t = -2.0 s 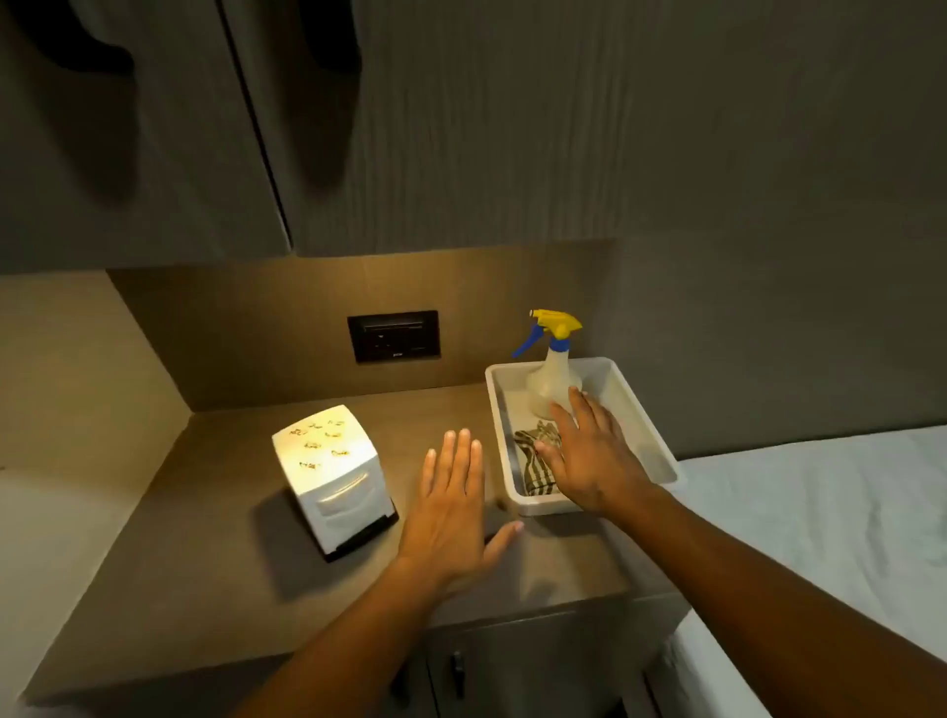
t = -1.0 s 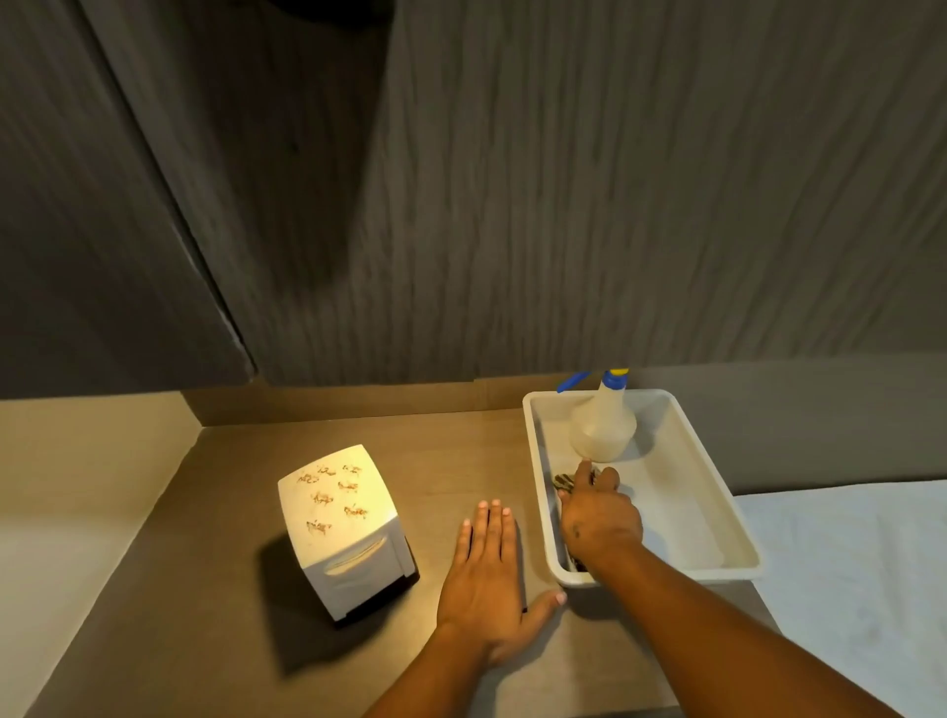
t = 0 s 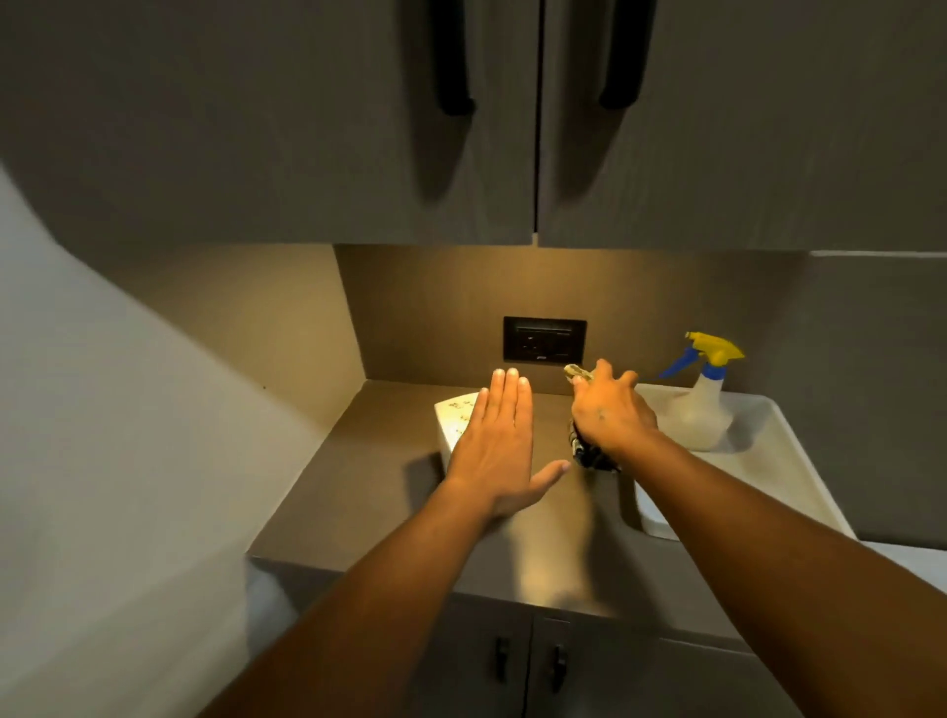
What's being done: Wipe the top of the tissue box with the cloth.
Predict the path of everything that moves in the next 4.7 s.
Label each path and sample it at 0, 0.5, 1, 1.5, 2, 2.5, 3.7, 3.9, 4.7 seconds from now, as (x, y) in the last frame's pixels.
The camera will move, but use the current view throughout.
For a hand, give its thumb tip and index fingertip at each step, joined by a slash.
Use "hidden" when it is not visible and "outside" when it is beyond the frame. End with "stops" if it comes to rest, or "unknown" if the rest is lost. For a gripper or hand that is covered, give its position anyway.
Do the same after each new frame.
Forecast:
checkered cloth: (584, 434) (501, 432) (488, 409) (466, 408) (447, 397) (446, 394) (469, 412) (468, 423) (455, 409)
left hand: (569, 458)/(521, 376) (478, 472)/(413, 387) (489, 479)/(446, 414) stops
right hand: (581, 379)/(600, 370) (492, 382)/(508, 366) (481, 400)/(497, 379) (468, 409)/(474, 381) (445, 402)/(451, 384) (447, 398)/(448, 388) (471, 428)/(462, 410) (469, 447)/(458, 428) (454, 427)/(447, 413)

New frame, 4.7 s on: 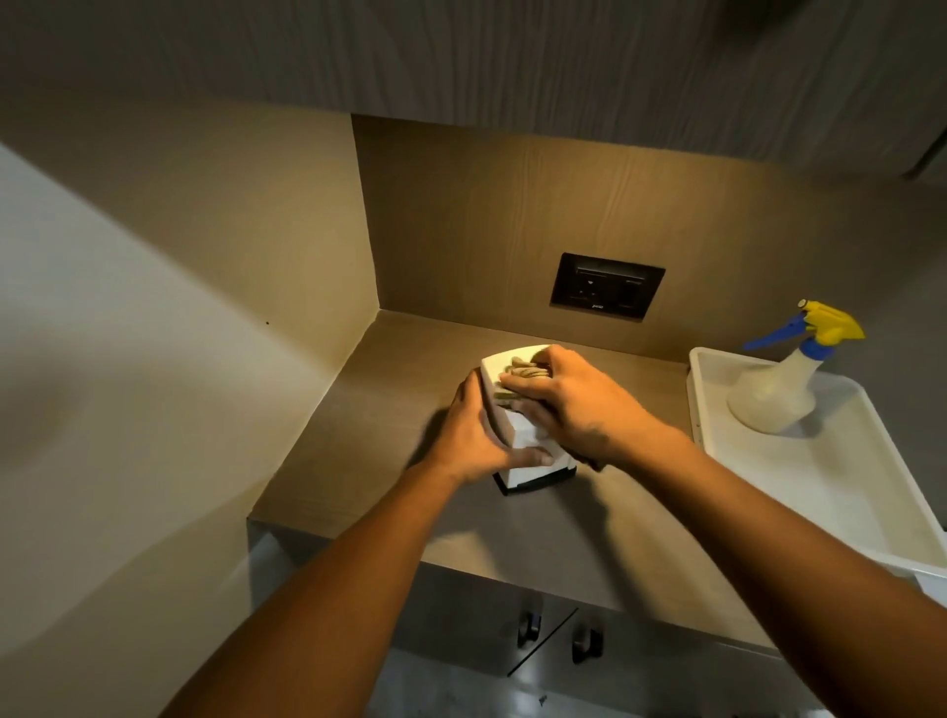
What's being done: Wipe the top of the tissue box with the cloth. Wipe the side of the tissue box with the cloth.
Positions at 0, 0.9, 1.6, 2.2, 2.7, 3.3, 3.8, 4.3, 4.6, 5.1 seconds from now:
checkered cloth: (522, 379) (555, 382) (552, 366) (576, 384) (627, 460) (585, 449) (547, 431) (552, 427) (540, 461) (550, 437)
left hand: (557, 459)/(496, 368) (552, 460)/(491, 367) (551, 462)/(493, 368) (545, 463)/(492, 370) (551, 386)/(498, 321) (551, 362)/(546, 335) stops
right hand: (517, 399)/(502, 376) (534, 344)/(539, 329) (546, 341)/(550, 339) (559, 337)/(560, 344) (659, 426)/(614, 430) (617, 413)/(602, 405) (574, 384)/(567, 379) (574, 383)/(567, 372) (572, 418)/(573, 404) (571, 391)/(564, 386)

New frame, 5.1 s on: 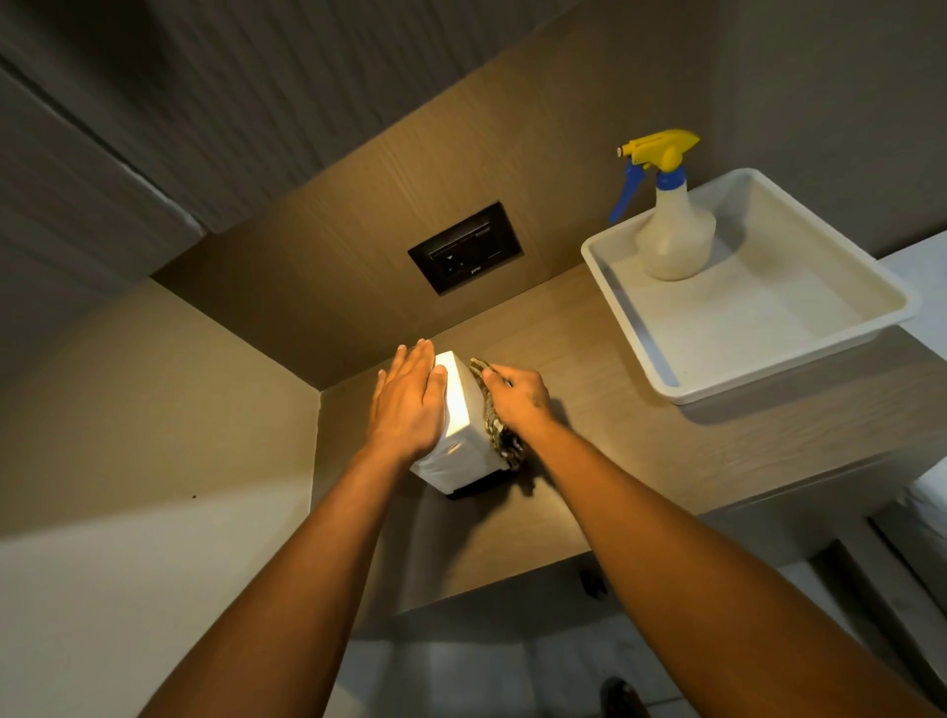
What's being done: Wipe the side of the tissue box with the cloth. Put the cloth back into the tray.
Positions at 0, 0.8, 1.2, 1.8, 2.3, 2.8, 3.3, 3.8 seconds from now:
checkered cloth: (497, 417) (481, 396) (481, 420) (515, 514) (500, 415) (492, 426) (484, 409) (616, 331)
left hand: (435, 362)/(425, 338) (427, 366)/(421, 339) (427, 364)/(421, 340) (420, 369)/(416, 346) (427, 363)/(422, 340) (429, 362)/(423, 339) (430, 363)/(423, 340) (476, 322)/(431, 297)
right hand: (486, 368)/(483, 364) (464, 347)/(456, 335) (468, 374)/(450, 359) (504, 461)/(484, 441) (497, 370)/(495, 366) (489, 379)/(486, 369) (476, 357)/(467, 352) (606, 275)/(593, 279)

